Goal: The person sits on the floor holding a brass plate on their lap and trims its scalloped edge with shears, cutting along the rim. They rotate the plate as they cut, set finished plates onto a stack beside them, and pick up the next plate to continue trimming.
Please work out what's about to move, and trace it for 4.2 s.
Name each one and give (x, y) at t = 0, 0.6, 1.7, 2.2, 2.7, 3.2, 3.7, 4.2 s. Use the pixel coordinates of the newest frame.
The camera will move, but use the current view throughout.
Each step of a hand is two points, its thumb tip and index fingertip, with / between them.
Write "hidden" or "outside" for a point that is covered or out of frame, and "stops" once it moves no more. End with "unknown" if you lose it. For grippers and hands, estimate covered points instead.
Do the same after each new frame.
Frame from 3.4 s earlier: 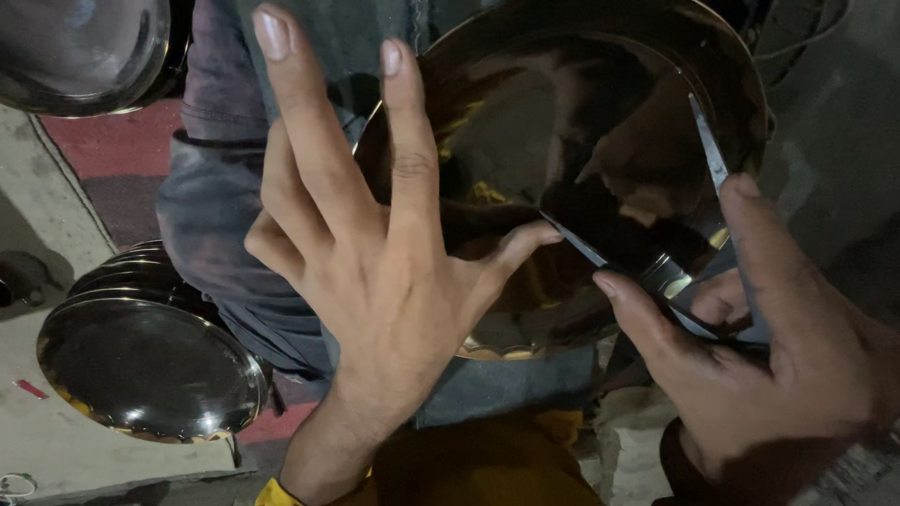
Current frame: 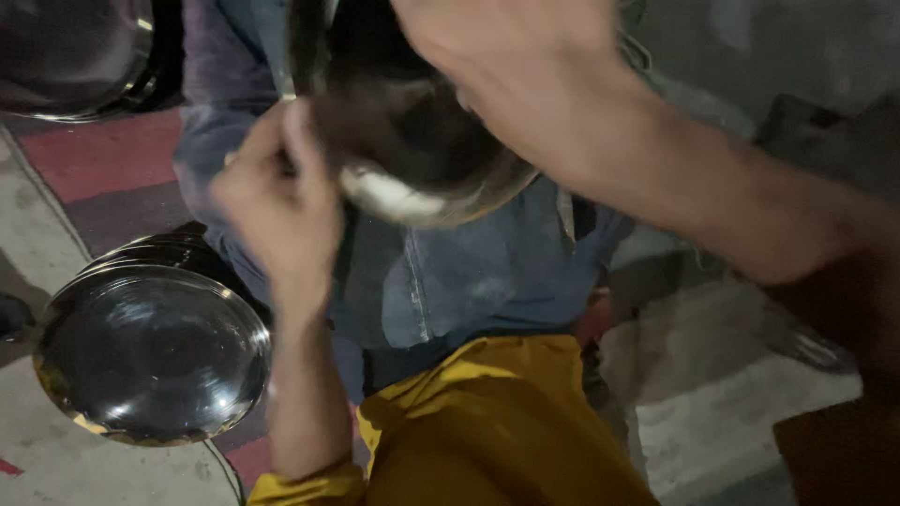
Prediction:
metal divider compass: hidden (649, 57) (616, 54) (611, 50) (677, 55) (676, 44) (613, 51) (601, 55)
scalloped brass plate: (422, 84) (125, 381) (123, 364) stops
scalloped brass plate: (59, 39) (59, 39) outside outside outside (443, 8) (460, 44) (475, 59)
left hand: (289, 128)/(299, 128) outside/(4, 419) outside outside outside (377, 72)/outside (443, 101)/outside (458, 103)/outside
right hand: (484, 51)/outside (601, 57)/outside (595, 44)/outside (588, 45)/outside (624, 20)/outside (593, 79)/outside (535, 103)/outside (548, 112)/outside

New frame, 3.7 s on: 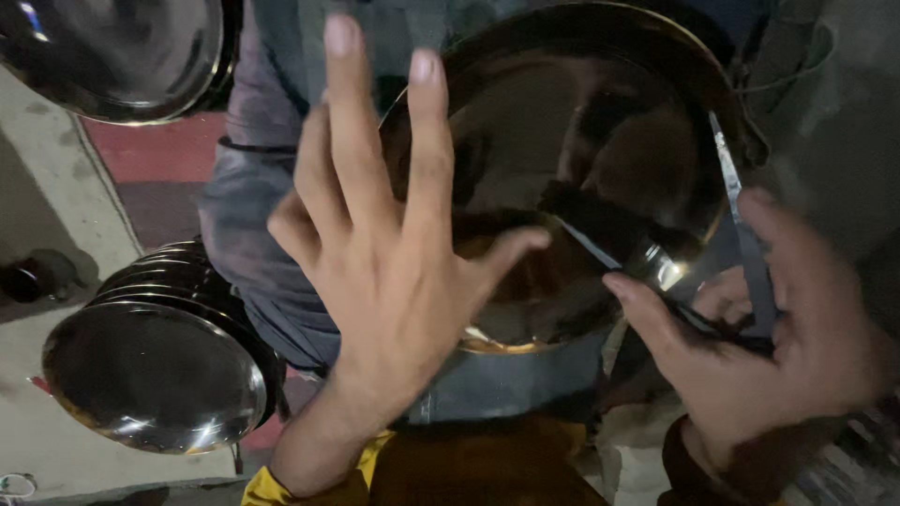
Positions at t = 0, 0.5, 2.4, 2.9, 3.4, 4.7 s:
metal divider compass: (731, 295) (715, 286) (556, 208) hidden hidden (802, 217)
scalloped brass plate: (555, 179) (569, 192) (551, 200) (561, 208) (569, 215) (137, 381)
left hand: (519, 242)/(415, 80) (534, 249)/(417, 96) (431, 220)/(371, 232) unknown
right hand: (620, 290)/(747, 192) (631, 298)/(701, 195) (584, 210)/(585, 107) unknown

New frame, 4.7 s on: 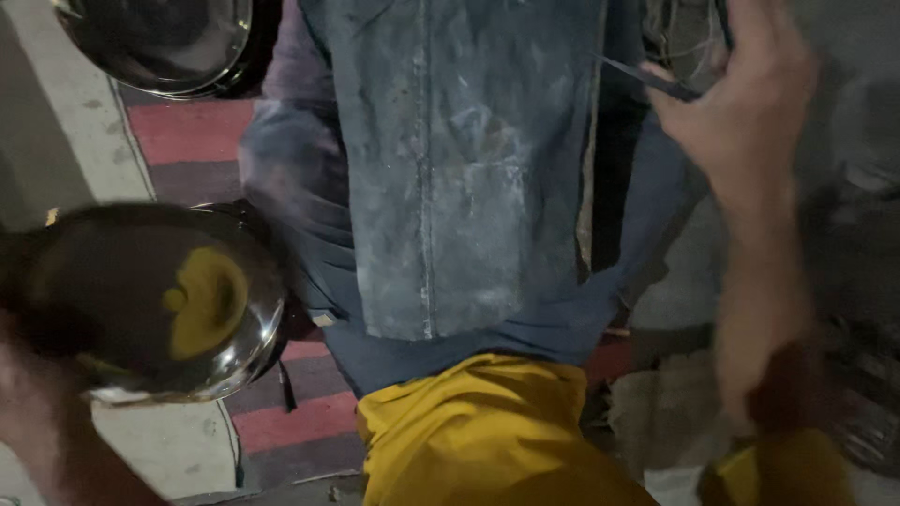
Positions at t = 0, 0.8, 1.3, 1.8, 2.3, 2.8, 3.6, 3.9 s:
metal divider compass: (692, 77) (655, 100) (653, 96) (728, 105) (701, 119) (702, 81) (640, 122) (629, 104)
scalloped brass plate: (148, 302) (158, 319) stops
scalloped brass plate: (152, 25) outside outside outside (494, 45) (511, 39) (519, 78) (517, 73)
left hand: (16, 308)/(24, 280) outside/(65, 7) (88, 0)/(79, 16) outside (369, 10)/(348, 4) (503, 85)/outside (500, 116)/outside (498, 118)/outside
right hand: (649, 81)/(703, 0) (630, 82)/(680, 18) (638, 96)/(671, 32) (675, 86)/(726, 83) (647, 111)/(678, 87) (629, 121)/(721, 17) (593, 186)/(626, 62) (573, 168)/(595, 41)

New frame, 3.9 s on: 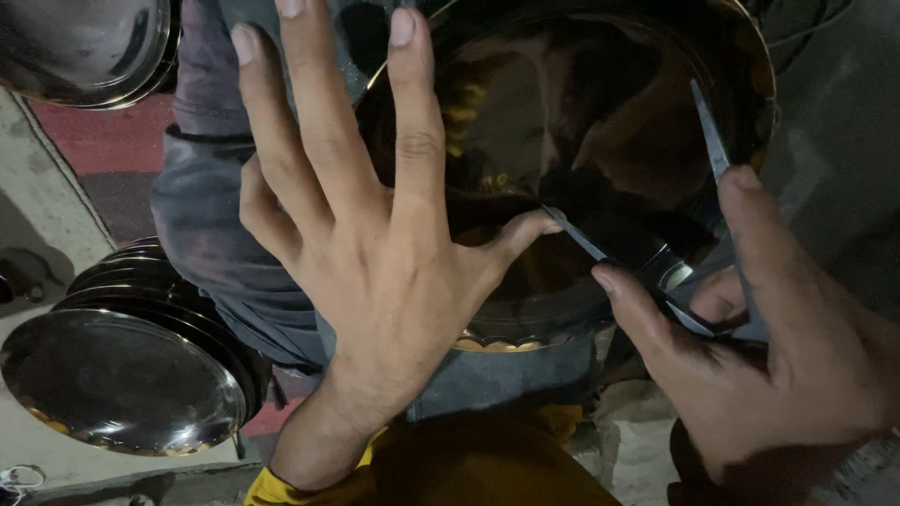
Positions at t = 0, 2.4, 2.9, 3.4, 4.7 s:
metal divider compass: (717, 288) hidden hidden hidden (770, 177)
scalloped brass plate: (562, 169) hidden (559, 195) (540, 215) (125, 391)

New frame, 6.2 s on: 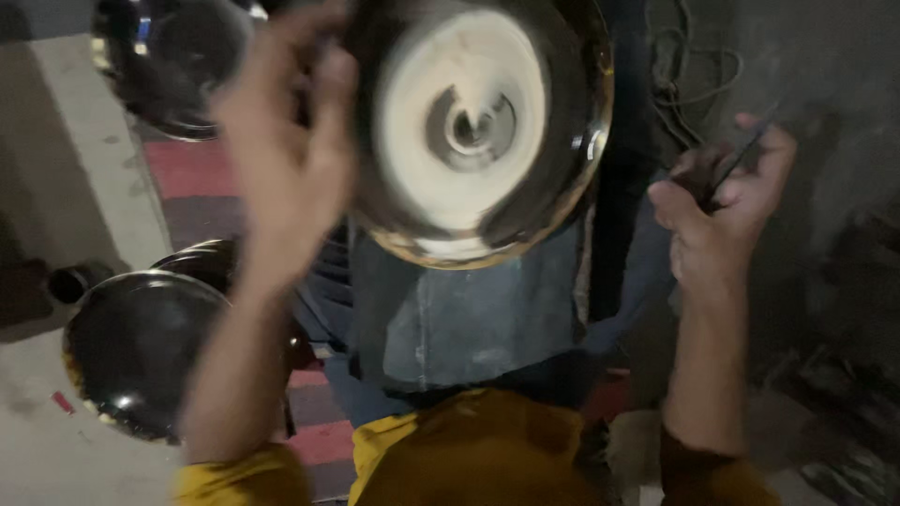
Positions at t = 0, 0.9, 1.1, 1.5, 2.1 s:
metal divider compass: (717, 180) (660, 208) (634, 203) (629, 203) (628, 220)
scalloped brass plate: (471, 124) (527, 156) stops
left hand: (326, 67)/(326, 33) (497, 188)/(403, 52) (510, 182)/(407, 58) (510, 182)/(409, 58) (505, 189)/(405, 63)
right hand: (664, 177)/(733, 135) (589, 219)/(653, 127) (577, 218)/(630, 121) (579, 235)/(618, 127) (605, 229)/(601, 164)

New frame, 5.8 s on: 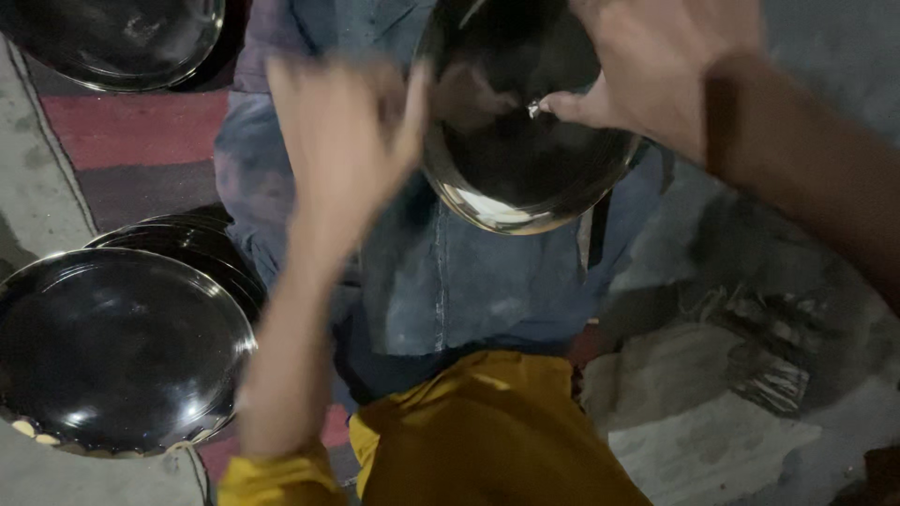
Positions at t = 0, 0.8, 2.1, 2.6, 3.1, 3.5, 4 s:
metal divider compass: hidden hidden (626, 142) (620, 143) (661, 148) (701, 88) (708, 143)
scalloped brass plate: (532, 101) (524, 125) (143, 338) stops
scalloped brass plate: (112, 22) (112, 22) outside outside (343, 35) (506, 79) (525, 92)
left hand: (441, 42)/(406, 89) (424, 138)/(406, 102) (28, 11)/outside outside outside (400, 67)/(383, 37) (518, 95)/outside
right hand: (557, 108)/outside (515, 88)/(526, 69) (596, 133)/(639, 73) (602, 150)/(634, 84) (619, 145)/(645, 141) (643, 101)/(673, 97) (638, 163)/(727, 107)

